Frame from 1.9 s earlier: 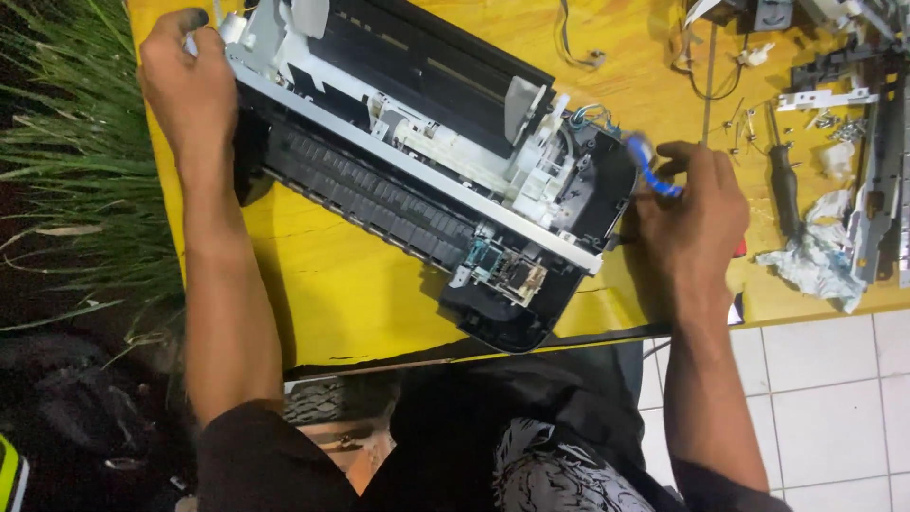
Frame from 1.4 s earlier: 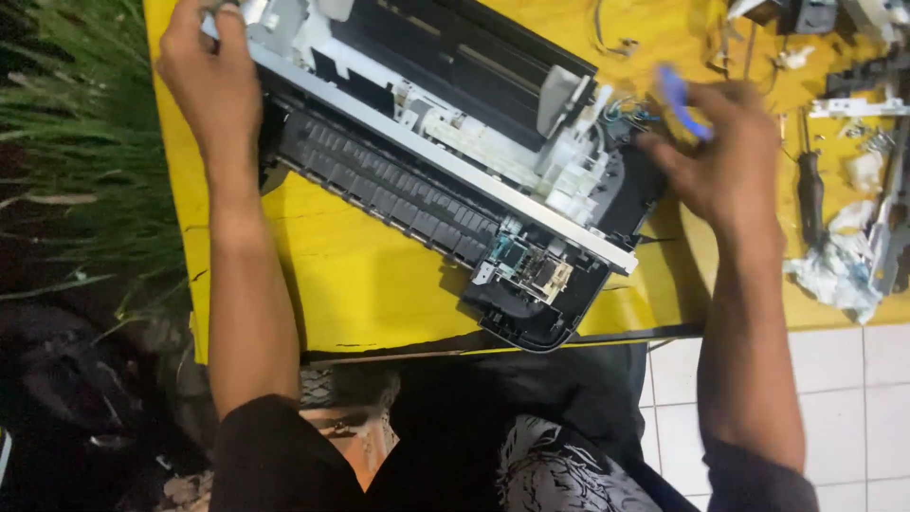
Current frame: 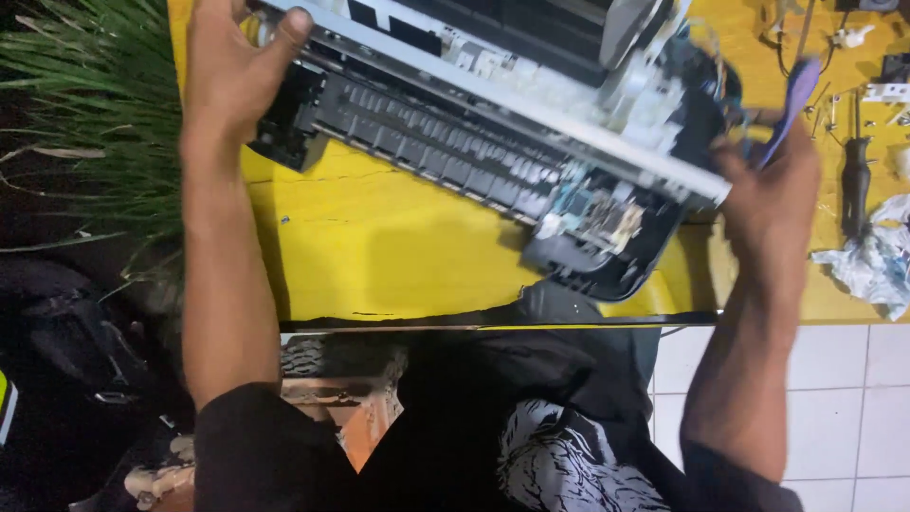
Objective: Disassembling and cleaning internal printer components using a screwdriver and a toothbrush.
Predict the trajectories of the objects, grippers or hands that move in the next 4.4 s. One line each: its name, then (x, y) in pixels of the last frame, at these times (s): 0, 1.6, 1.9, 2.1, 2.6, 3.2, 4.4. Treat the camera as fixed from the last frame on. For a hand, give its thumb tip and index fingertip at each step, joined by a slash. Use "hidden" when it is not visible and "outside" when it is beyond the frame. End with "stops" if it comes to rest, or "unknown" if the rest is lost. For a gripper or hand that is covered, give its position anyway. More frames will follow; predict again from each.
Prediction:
opened printer chassis: (491, 92) (518, 105) (523, 99) stops
blue toothbrush: (786, 117) hidden hidden hidden (859, 123) (857, 136) (828, 197)
left hand: (312, 17)/outside (289, 130)/(270, 99) (277, 126)/(278, 107) (273, 126)/(279, 107) (449, 176)/(424, 137) (703, 231)/(729, 202) (700, 234)/(716, 207)

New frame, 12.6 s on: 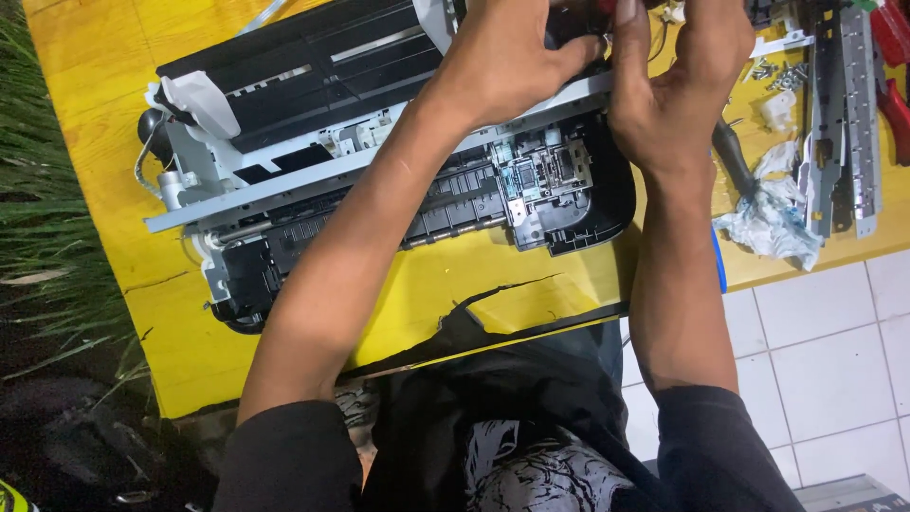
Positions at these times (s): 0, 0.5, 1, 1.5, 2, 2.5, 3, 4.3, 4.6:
red-handled screwdriver: (606, 7) (597, 8) hidden hidden hidden hidden (622, 7) outside (638, 12)
left hand: (600, 44)/(615, 11) (597, 47)/(588, 15) (602, 52)/(590, 18) (584, 48)/(603, 19) (594, 45)/(618, 12) (592, 46)/(618, 12) (585, 52)/(607, 18) (571, 45)/(604, 21) (573, 50)/(608, 23)
right hand: outside outside/(620, 6) outside/(646, 2) outside outside/(640, 5) outside/(644, 6) outside outside outside

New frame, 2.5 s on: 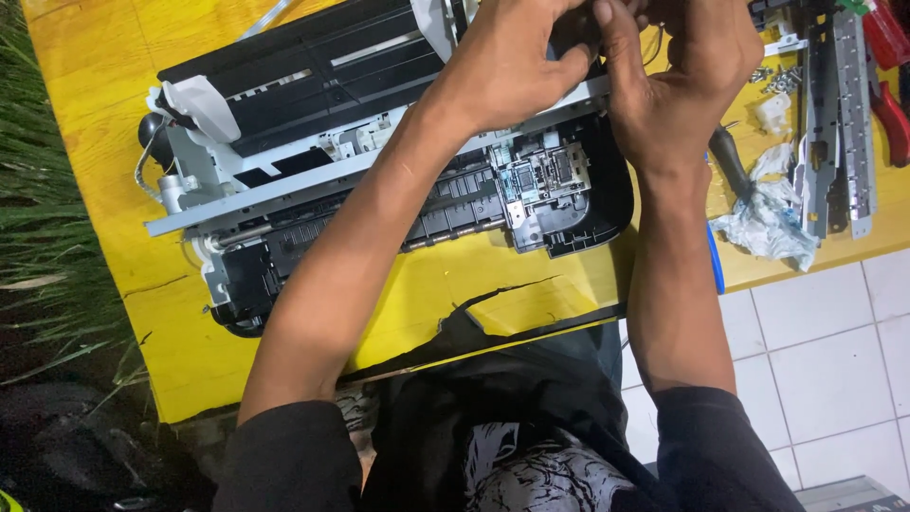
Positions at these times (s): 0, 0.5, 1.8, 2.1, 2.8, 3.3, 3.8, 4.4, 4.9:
red-handled screwdriver: hidden (618, 9) outside (633, 14) outside (769, 7) (696, 47) hidden hidden
left hand: (589, 48)/(614, 15) (581, 54)/(603, 21) (568, 48)/(600, 24) (570, 52)/(604, 26) (600, 32)/(585, 29) (602, 23)/outside (603, 13)/(589, 9) (642, 42)/(653, 1) (692, 121)/(717, 107)
right hand: outside/(639, 8) outside outside outside outside outside (616, 5)/(630, 18) (751, 40)/(758, 47) (792, 102)/(803, 88)

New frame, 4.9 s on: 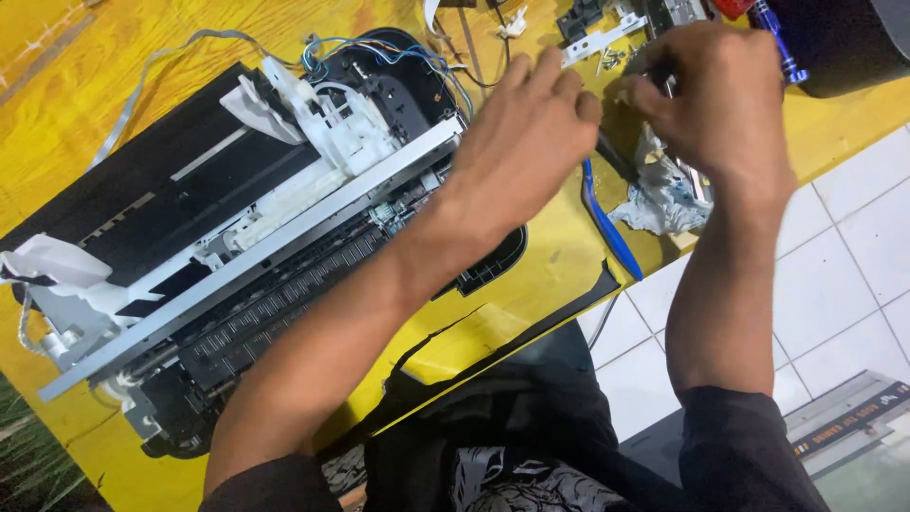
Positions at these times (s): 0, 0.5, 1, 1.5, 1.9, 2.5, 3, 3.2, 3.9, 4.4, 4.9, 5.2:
red-handled screwdriver: hidden hidden (691, 42) (396, 157) (243, 233) (168, 283) (126, 309) (98, 329) (231, 445) (188, 433) (173, 431) (174, 432)
left hand: (551, 130)/(568, 112) (547, 134)/(568, 118) (580, 129)/(606, 83) (416, 182)/(410, 169) (302, 227)/(299, 219) (180, 284)/(178, 264) (78, 330)/(79, 304) (73, 342)/(74, 318) (8, 412)/(29, 386) (37, 425)/(52, 404) (27, 440)/(42, 417) (64, 423)/(45, 414)
right hand: (640, 85)/(645, 70) (614, 92)/(624, 76) (673, 59)/outside (383, 136)/(433, 80) (221, 233)/(240, 152) (141, 281)/(148, 229) (119, 290)/(91, 267) (79, 317)/(68, 283) (238, 439)/(249, 432) (195, 454)/(202, 442) (183, 449)/(184, 455) (185, 448)/(190, 457)

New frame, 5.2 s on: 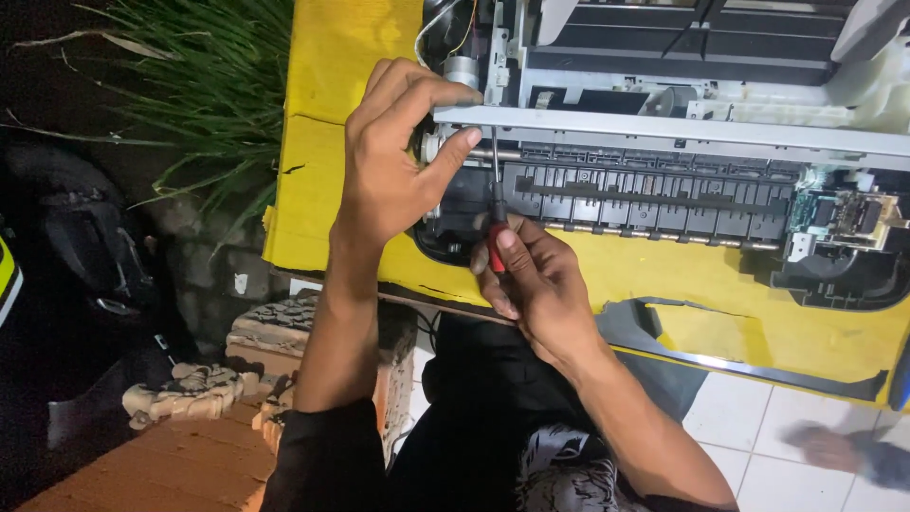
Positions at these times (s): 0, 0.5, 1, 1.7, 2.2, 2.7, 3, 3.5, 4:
red-handled screwdriver: (498, 210) (488, 211) (477, 208) (484, 215) (485, 212) (486, 210) (485, 209) (482, 210) (476, 210)
left hand: (478, 124)/(475, 103) (488, 129)/(469, 103) (451, 145)/(446, 99) (490, 256)/(470, 225) (497, 251)/(471, 215) (499, 234)/(471, 207) (500, 234)/(473, 205) (492, 233)/(473, 201) (486, 228)/(499, 248)
right hand: (503, 233)/(481, 241) (475, 231)/(476, 243) (450, 245)/(484, 231) (527, 211)/(534, 190) (545, 142)/(568, 97) (547, 133)/(576, 118) (546, 135)/(574, 117) (541, 135)/(573, 116) (552, 134)/(574, 117)

